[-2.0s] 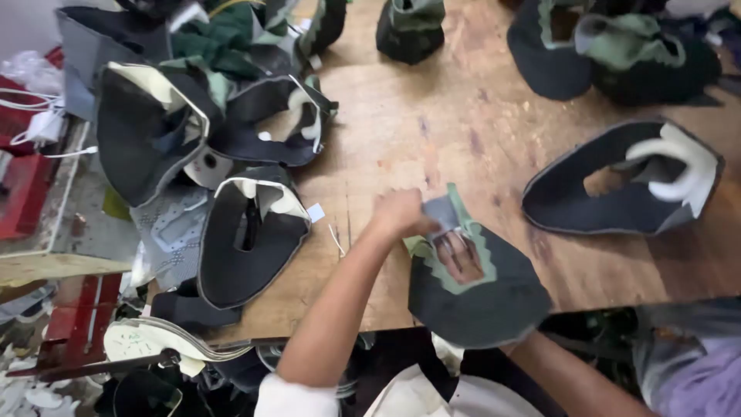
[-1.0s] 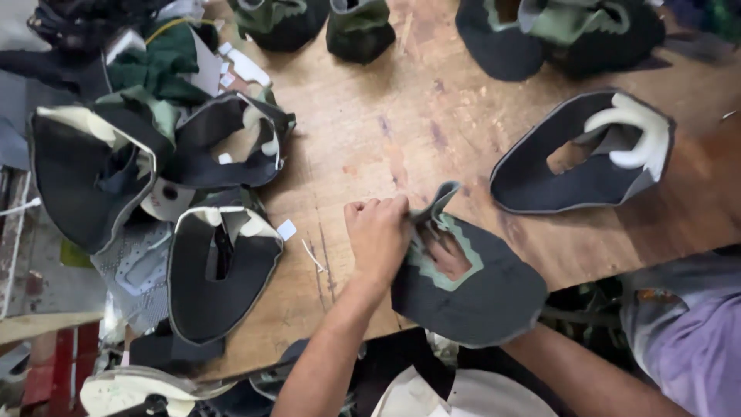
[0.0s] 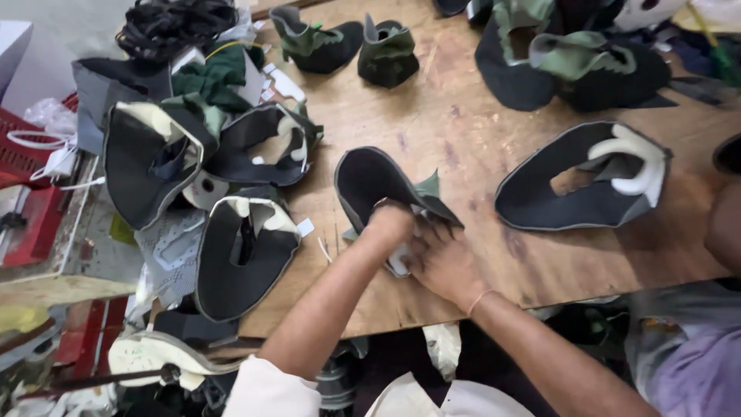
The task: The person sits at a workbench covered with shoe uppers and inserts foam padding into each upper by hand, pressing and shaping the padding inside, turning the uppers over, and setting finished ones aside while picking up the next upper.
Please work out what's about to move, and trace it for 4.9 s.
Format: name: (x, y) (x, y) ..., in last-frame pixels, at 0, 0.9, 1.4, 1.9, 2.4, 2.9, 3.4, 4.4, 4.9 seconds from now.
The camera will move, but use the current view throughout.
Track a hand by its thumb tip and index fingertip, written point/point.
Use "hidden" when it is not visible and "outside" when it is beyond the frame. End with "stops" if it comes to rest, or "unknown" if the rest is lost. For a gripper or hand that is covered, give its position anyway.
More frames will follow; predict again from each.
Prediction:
black shoe upper with green collar: (388, 197) (407, 204) (389, 197) (402, 204) (397, 197) (412, 210) (402, 201) (412, 202) (414, 211)
left hand: (409, 230)/(407, 223) (426, 230)/(428, 223) (409, 209)/(409, 209) (426, 235)/(418, 232) (417, 221)/(411, 221) (427, 240)/(426, 233) (431, 234)/(422, 230) (424, 222)/(425, 219) (430, 230)/(434, 228)
right hand: (406, 261)/(410, 236) (409, 263)/(422, 245) (414, 249)/(419, 221) (417, 260)/(426, 231) (415, 257)/(416, 246) (415, 256)/(425, 246) (408, 261)/(422, 235) (413, 254)/(427, 248) (409, 280)/(424, 241)

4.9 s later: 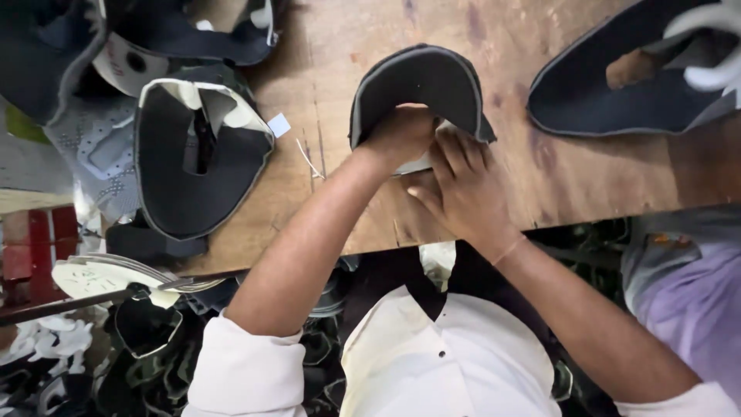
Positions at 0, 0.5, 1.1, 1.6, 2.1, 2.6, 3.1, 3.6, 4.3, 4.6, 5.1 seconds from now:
black shoe upper with green collar: (419, 98) (425, 71) (460, 149) (438, 148) (433, 131) (415, 128) (440, 116) (444, 95) (458, 75) (459, 80) (451, 85)
left hand: (437, 123)/(441, 120) (409, 130)/(416, 123) (449, 163)/(462, 123) (443, 164)/(442, 117) (425, 159)/(425, 103) (433, 172)/(425, 104) (464, 148)/(430, 104) (423, 92)/(418, 89) (428, 81)/(421, 78) (429, 88)/(420, 89) (423, 90)/(424, 87)
right hand: (412, 191)/(434, 141) (449, 107)/(441, 101) (491, 146)/(499, 135) (433, 131)/(424, 91) (416, 148)/(400, 103) (460, 188)/(463, 154) (510, 134)/(532, 123) (447, 155)/(434, 116) (444, 141)/(440, 105) (445, 147)/(438, 106) (440, 141)/(438, 108)

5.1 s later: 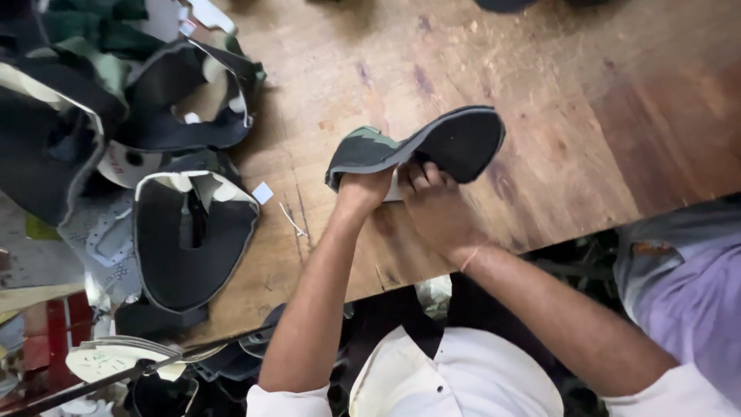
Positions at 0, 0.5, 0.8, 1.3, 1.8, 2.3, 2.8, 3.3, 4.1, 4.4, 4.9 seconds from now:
black shoe upper with green collar: (417, 148) (423, 155) (443, 135) (450, 142) (438, 150) (438, 138) (431, 142) (422, 147) (425, 162) (433, 179) (390, 165)
left hand: (394, 155)/(395, 152) (403, 177)/(403, 169) (407, 191)/(411, 166) (434, 216)/(428, 169) (437, 221)/(429, 201) (441, 221)/(434, 174) (436, 214)/(421, 177) (415, 235)/(417, 217) (381, 196)/(376, 176) (456, 251)/(461, 236) (405, 176)/(403, 162)
right hand: (414, 197)/(407, 170) (415, 194)/(411, 175) (438, 165)/(434, 150) (469, 165)/(451, 158) (430, 185)/(415, 173) (435, 160)/(430, 147) (413, 170)/(399, 158) (407, 198)/(402, 182) (398, 197)/(396, 178) (421, 198)/(411, 170) (430, 170)/(427, 164)

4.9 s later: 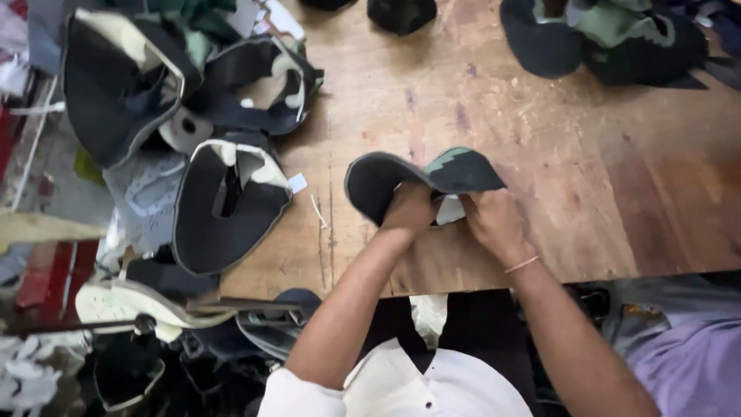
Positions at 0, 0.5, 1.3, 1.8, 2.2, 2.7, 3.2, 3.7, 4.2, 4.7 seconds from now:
black shoe upper with green collar: (425, 183) (422, 174) (423, 185) (420, 185) (419, 182) (429, 194) (424, 191) (417, 189) (412, 200) (419, 197)
left hand: (436, 196)/(435, 184) (439, 179)/(436, 181) (431, 190)/(434, 190) (436, 201)/(434, 191) (434, 194)/(434, 182) (438, 202)/(442, 181) (423, 201)/(437, 182) (426, 199)/(434, 176) (423, 192)/(425, 177) (421, 203)/(427, 178)
right hand: (463, 193)/(460, 187) (446, 207)/(462, 187) (457, 206)/(457, 187) (462, 196)/(466, 193) (446, 201)/(458, 191) (464, 202)/(454, 180) (464, 215)/(460, 212) (447, 248)/(451, 211) (443, 222)/(444, 210) (446, 239)/(443, 211)

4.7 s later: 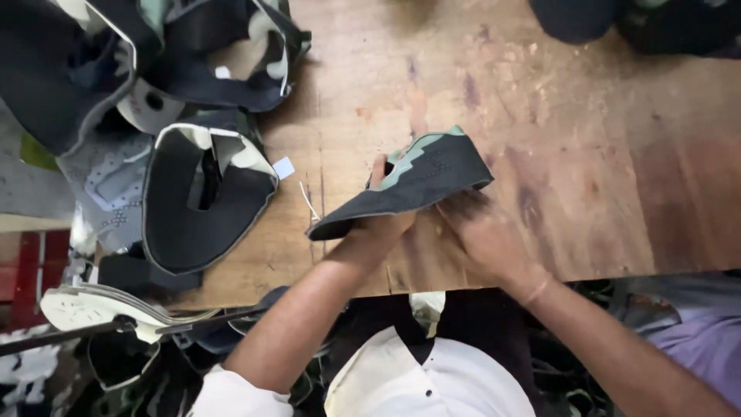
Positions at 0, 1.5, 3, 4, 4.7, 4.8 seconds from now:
black shoe upper with green collar: (411, 180) (393, 170) (421, 153) (466, 236) (472, 232) (487, 223)
left hand: (413, 184)/(420, 156) (405, 184)/(410, 155) (432, 266)/(427, 254) (478, 225)/(483, 205) (431, 248)/(433, 228) (434, 267)/(435, 245)
right hand: (441, 231)/(439, 198) (422, 206)/(414, 179) (448, 165)/(436, 146) (450, 213)/(453, 177) (465, 227)/(464, 192) (468, 239)/(476, 195)

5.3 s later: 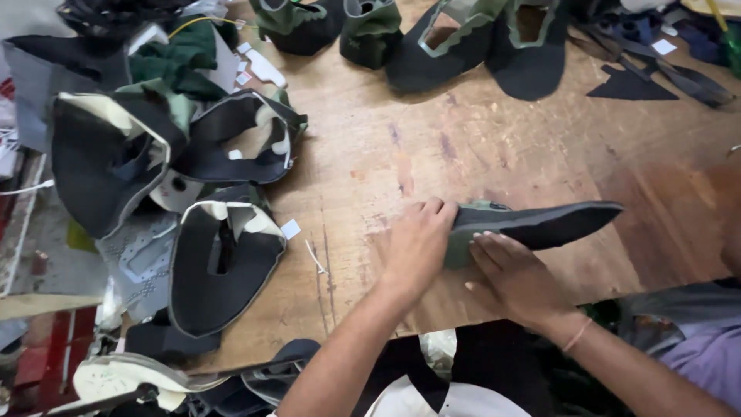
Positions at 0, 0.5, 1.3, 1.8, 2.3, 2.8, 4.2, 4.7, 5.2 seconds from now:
black shoe upper with green collar: (509, 228) (514, 218) (511, 232) (550, 279) (106, 413) hidden hidden hidden hidden
black shoe upper with green collar: (446, 44) (446, 44) (446, 44) (446, 44) (446, 44) (446, 44) (492, 54) (456, 5) (456, 5)
black shoe upper with green collar: (369, 34) (369, 34) (369, 34) (369, 34) (369, 34) (369, 34) (369, 34) (369, 34) (345, 79)
left hand: (438, 228)/(450, 212) (447, 223)/(453, 212) (427, 354)/(421, 330) outside/(497, 414) outside outside unknown
right hand: (471, 285)/(478, 247) (460, 270)/(471, 223) (518, 302)/(520, 265) (593, 321)/(580, 343) unknown

